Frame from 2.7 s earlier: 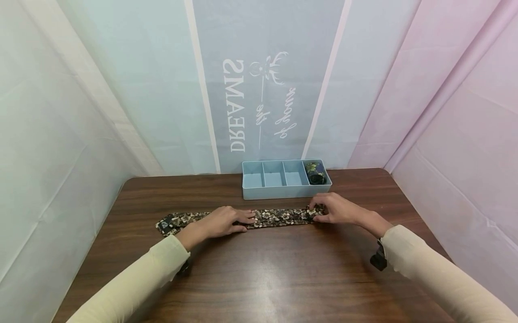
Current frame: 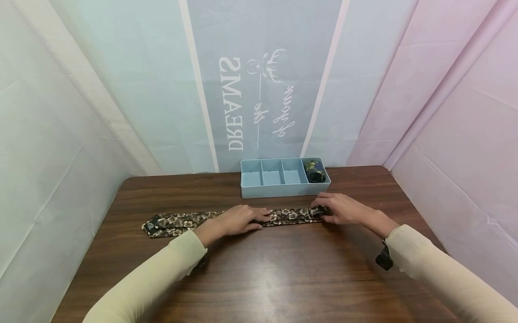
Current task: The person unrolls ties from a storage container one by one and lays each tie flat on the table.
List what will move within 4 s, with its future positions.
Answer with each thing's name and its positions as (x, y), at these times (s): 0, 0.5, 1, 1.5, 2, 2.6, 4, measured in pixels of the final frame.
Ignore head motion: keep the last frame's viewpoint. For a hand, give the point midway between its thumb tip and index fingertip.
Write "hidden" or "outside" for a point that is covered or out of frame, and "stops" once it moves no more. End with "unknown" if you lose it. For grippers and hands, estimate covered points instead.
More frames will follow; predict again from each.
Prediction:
left hand: (271, 225) (270, 224) (268, 226) (268, 226) (266, 226) (263, 226) (256, 224)

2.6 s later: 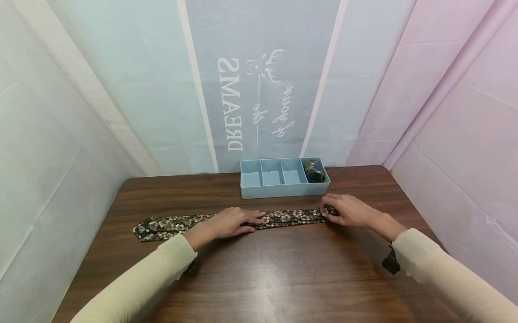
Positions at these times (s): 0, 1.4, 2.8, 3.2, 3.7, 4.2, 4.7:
left hand: (263, 227) (256, 225) (257, 225) (253, 225) stops
right hand: (327, 215) (329, 217) (336, 217) (336, 216) (338, 217) (344, 214) (345, 215)

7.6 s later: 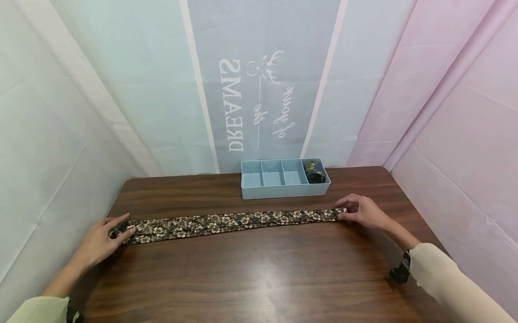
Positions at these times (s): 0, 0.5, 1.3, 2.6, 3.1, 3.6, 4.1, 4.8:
brown floral tie: (228, 223) (228, 223) (228, 222) (228, 209) (232, 207) (235, 207) stops
left hand: (131, 224) (132, 230) (136, 235) (134, 211) (142, 208) (148, 209) stops
right hand: (342, 212) (342, 213) (343, 213) (350, 199) (351, 196) (350, 197) (350, 201) (349, 202)

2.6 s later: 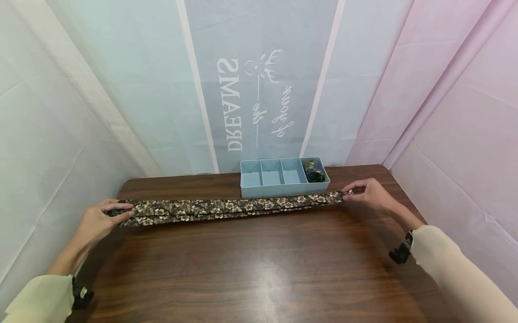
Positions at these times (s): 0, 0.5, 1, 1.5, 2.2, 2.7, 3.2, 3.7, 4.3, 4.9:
brown floral tie: (228, 209) (232, 207) (235, 207) (236, 207) stops
left hand: (134, 212) (142, 209) (147, 209) (149, 210) (150, 211) (150, 212) (150, 207) (157, 192) (188, 178) (222, 172)
right hand: (349, 197) (350, 194) (349, 195) (349, 199) (348, 200) (349, 200) (349, 197) (350, 183) (343, 170) (329, 165)

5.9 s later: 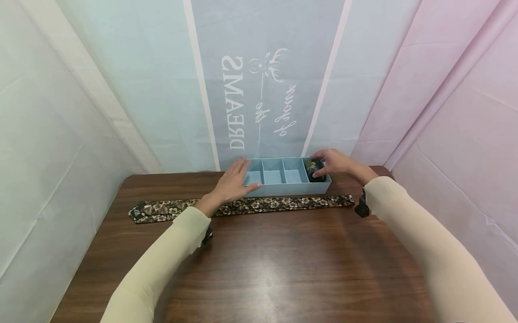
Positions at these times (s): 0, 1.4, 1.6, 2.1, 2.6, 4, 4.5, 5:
dark navy tie with green-yellow pattern: (316, 171) (316, 171) (317, 170) (317, 169) (319, 166) (306, 173) (303, 183) (300, 196)
right hand: (316, 167) (316, 169) (316, 169) (318, 166) (321, 161) (310, 167) (308, 176) (304, 191)

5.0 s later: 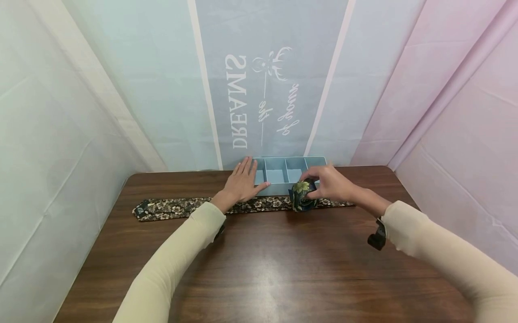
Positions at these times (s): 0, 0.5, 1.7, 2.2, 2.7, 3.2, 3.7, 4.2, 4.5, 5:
dark navy tie with green-yellow pattern: (303, 196) (302, 210) (297, 221) (295, 224) (294, 225) stops
right hand: (307, 190) (304, 204) (297, 217) (294, 222) (291, 221) (287, 223) (284, 224) (285, 225) (288, 225) (291, 226)

